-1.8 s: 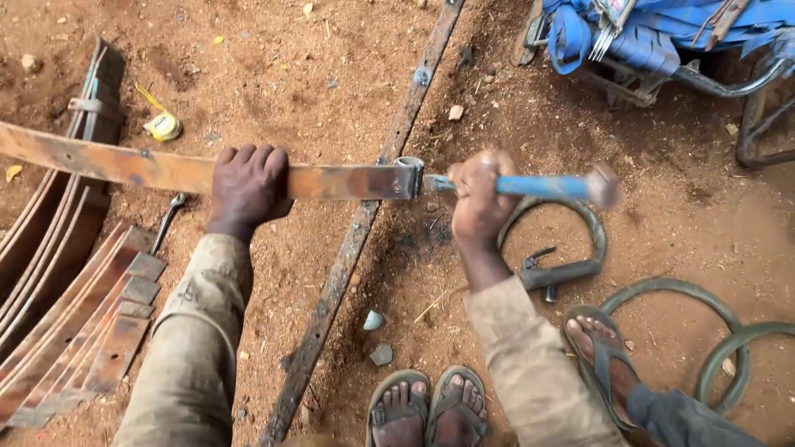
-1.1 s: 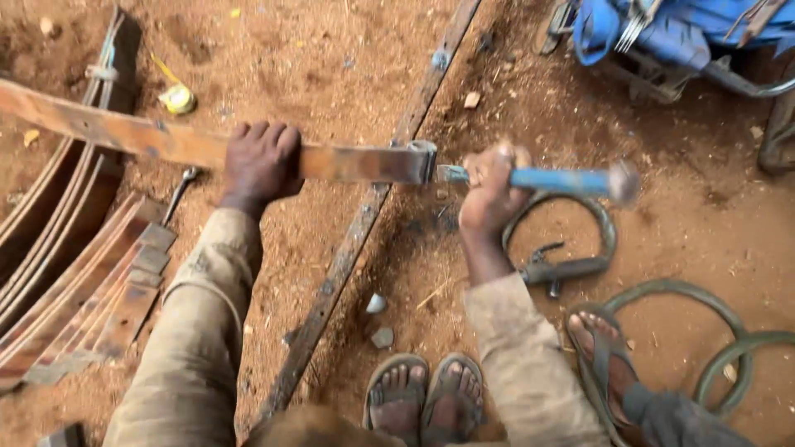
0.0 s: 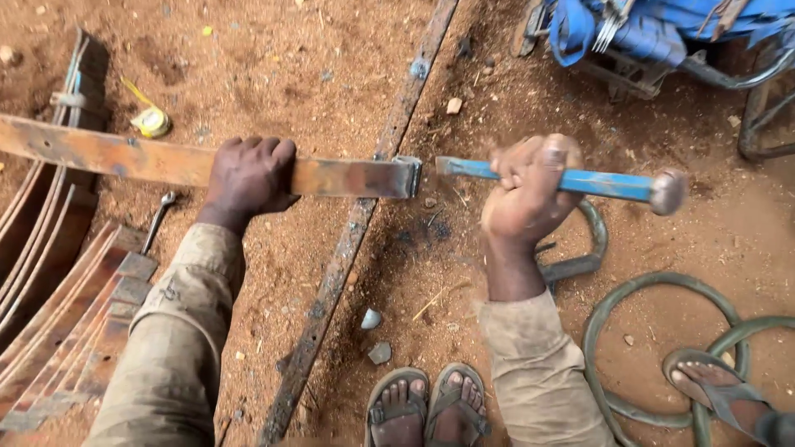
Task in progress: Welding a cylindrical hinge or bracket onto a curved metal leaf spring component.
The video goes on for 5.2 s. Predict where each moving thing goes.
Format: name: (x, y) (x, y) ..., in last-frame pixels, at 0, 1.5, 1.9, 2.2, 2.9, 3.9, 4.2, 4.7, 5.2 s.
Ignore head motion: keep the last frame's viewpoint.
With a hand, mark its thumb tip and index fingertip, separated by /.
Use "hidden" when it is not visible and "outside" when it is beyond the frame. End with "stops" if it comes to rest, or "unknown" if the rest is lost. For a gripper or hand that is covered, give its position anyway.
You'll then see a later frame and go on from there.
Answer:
curved rusty leaf spring with welded eye: (193, 166) (192, 167) (198, 172) (193, 166) (190, 166) (188, 162) (186, 152) (195, 136) (198, 103)
blue steel chisel: (559, 179) (460, 188) (494, 184) (549, 197) (546, 182) (536, 204) (523, 205) (617, 184) (537, 236)
left hand: (294, 178)/(279, 161) (297, 195)/(288, 148) (301, 186)/(288, 163) (300, 168)/(282, 152) (296, 180)/(278, 156) (293, 172)/(277, 153) (286, 159)/(276, 150) (290, 159)/(285, 141) (301, 139)/(289, 132)
right hand: (537, 143)/(527, 163) (448, 162)/(446, 175) (486, 157)/(471, 170) (533, 162)/(521, 180) (523, 140)/(510, 159) (526, 167)/(510, 190) (507, 173)/(503, 198) (608, 144)/(589, 174) (544, 205)/(524, 229)

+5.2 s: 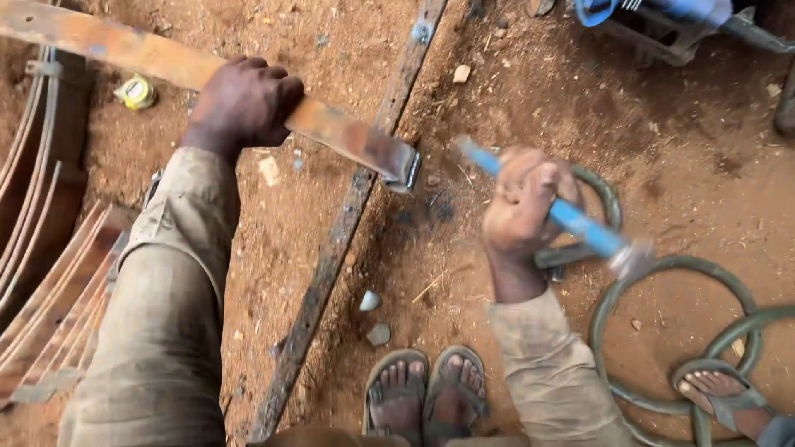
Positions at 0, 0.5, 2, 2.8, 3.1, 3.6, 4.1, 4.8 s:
curved rusty leaf spring with welded eye: (184, 66) (181, 42) (188, 39) (187, 69) (185, 99) (187, 113) stops
blue steel chisel: (549, 206) (530, 240) (496, 192) (450, 216) (553, 146) (585, 201) (495, 193) (495, 184)
left hand: (296, 108)/(283, 101) (285, 92)/(289, 83) (296, 88)/(291, 93) (285, 113)/(293, 105) (278, 134)/(280, 113) (278, 137)/(277, 117) (278, 131)/(278, 118) (291, 129)/(288, 115)
right hand: (559, 172)/(535, 200) (516, 214)/(494, 210) (471, 209)/(475, 203) (447, 222)/(447, 195) (512, 161)/(516, 148) (550, 159)/(537, 186) (464, 167)/(471, 188) (464, 161)/(464, 161)

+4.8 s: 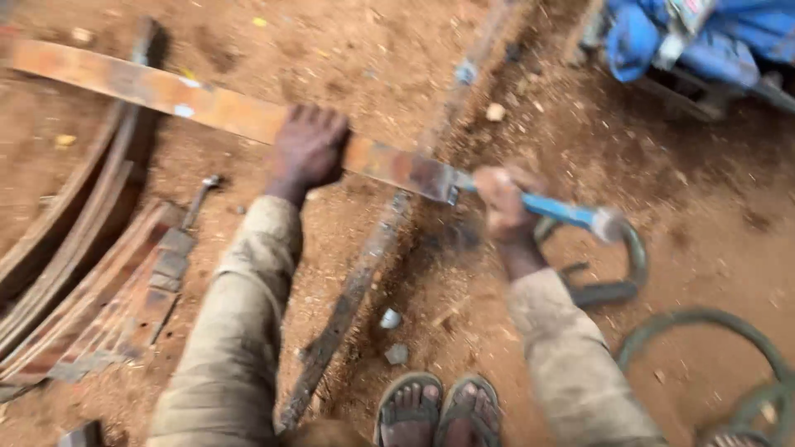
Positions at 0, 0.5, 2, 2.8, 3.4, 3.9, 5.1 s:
blue steel chisel: (534, 204) (549, 199) (524, 232) (544, 237) (523, 234) (556, 231) (520, 230)
left hand: (343, 137)/(341, 124) (344, 147)/(346, 131) (325, 145)/(324, 127) (329, 136)/(326, 126) (328, 137)/(326, 127) (325, 143)/(326, 129) (328, 132)/(324, 123)
right hand: (505, 179)/(505, 179) (512, 168)/(508, 189) (489, 207)/(480, 206) (509, 201)/(495, 198) (492, 208)/(481, 201) (529, 187)/(515, 176) (488, 200)/(477, 192)

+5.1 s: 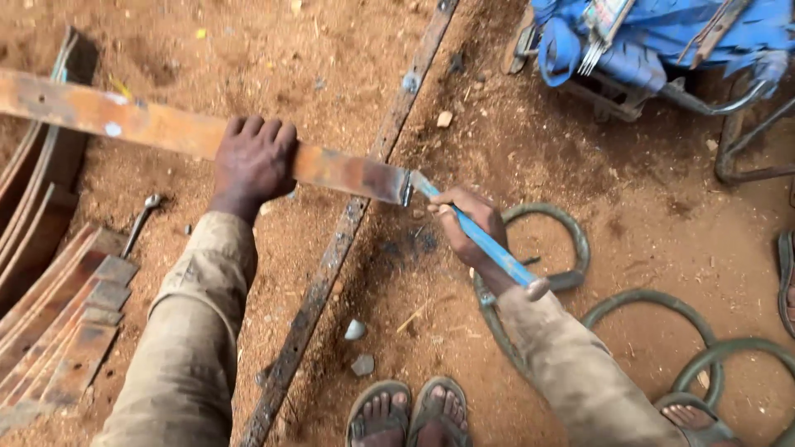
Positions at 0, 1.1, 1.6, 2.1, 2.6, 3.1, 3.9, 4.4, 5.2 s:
blue steel chisel: (477, 233) (472, 235) (481, 229) (477, 237) (475, 245) (479, 254) (491, 237) (470, 241) (468, 246)
left hand: (287, 146)/(283, 137) (284, 152)/(285, 135) (284, 160)/(286, 141) (279, 163)/(282, 138) (283, 154)/(287, 132) (283, 143)/(282, 131) stops
right hand: (446, 207)/(436, 201) (444, 204)/(436, 200) (450, 199)/(439, 200) (445, 204)/(433, 203) (448, 210)/(439, 202) (456, 215)/(445, 208) (463, 194)/(451, 190) (446, 200)/(438, 204) (447, 209)/(438, 206)

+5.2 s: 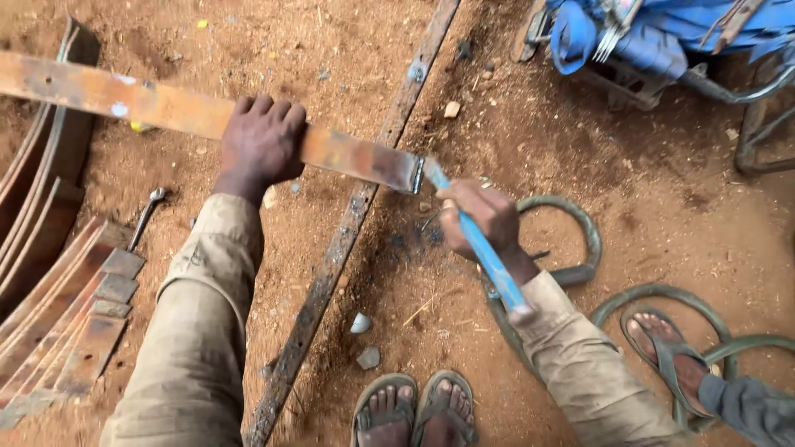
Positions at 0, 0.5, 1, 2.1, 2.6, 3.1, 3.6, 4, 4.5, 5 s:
curved rusty leaf spring with welded eye: (205, 115) (201, 120) (201, 117) (213, 126) (202, 117) (216, 148) (262, 141) (289, 144) (292, 152) (283, 155)
blue steel chisel: (476, 237) (473, 233) (458, 246) (542, 376) (522, 384) (524, 392) (550, 434) (549, 437) (546, 440) (534, 425)
left hand: (287, 136)/(292, 116) (288, 131)/(291, 117) (285, 136)/(286, 122) (288, 139)/(287, 124) (288, 138)/(283, 128) (259, 207)/(266, 188) (275, 224)/(281, 208) (297, 221)/(305, 203) (293, 236)/(310, 208) (294, 234)/(305, 212)
right hand: (454, 200)/(445, 197) (452, 198)/(444, 196) (441, 213)/(434, 211) (519, 371)/(510, 355) (528, 388)/(524, 378) (534, 406)/(537, 397) (554, 446)/(557, 443) unknown

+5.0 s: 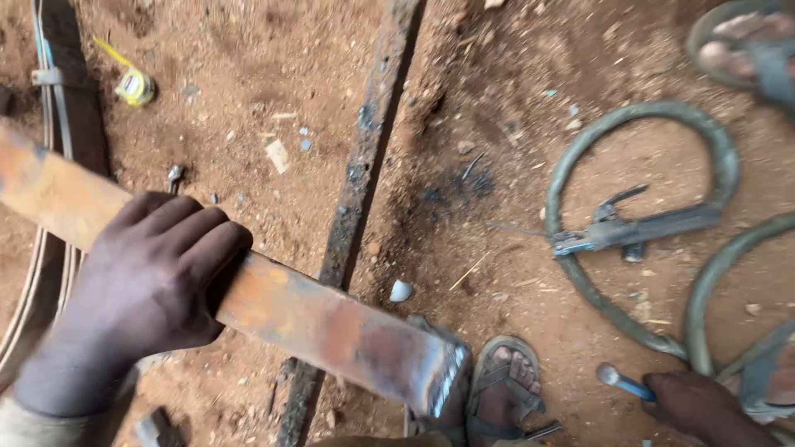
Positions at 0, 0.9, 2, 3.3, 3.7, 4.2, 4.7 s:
curved rusty leaf spring with welded eye: (93, 214) (37, 207) outside (4, 243) stops
blue steel chisel: (648, 394) (584, 407) (589, 421) stops
welding electrode holder with green cable: (636, 231) (636, 231) (613, 255) (487, 410) (484, 391) (468, 391) (470, 389)
left hand: (232, 279)/(235, 245) (182, 189)/(178, 173) (215, 264)/(185, 195) outside/(460, 427) outside/(443, 401) outside/(442, 423) outside/(439, 409)
right hand: (647, 409)/(656, 402) (612, 417)/(608, 401) (649, 304)/(641, 262) (479, 442)/(476, 386) (473, 438)/(489, 363) (467, 436)/(486, 359) (464, 432)/(491, 361)

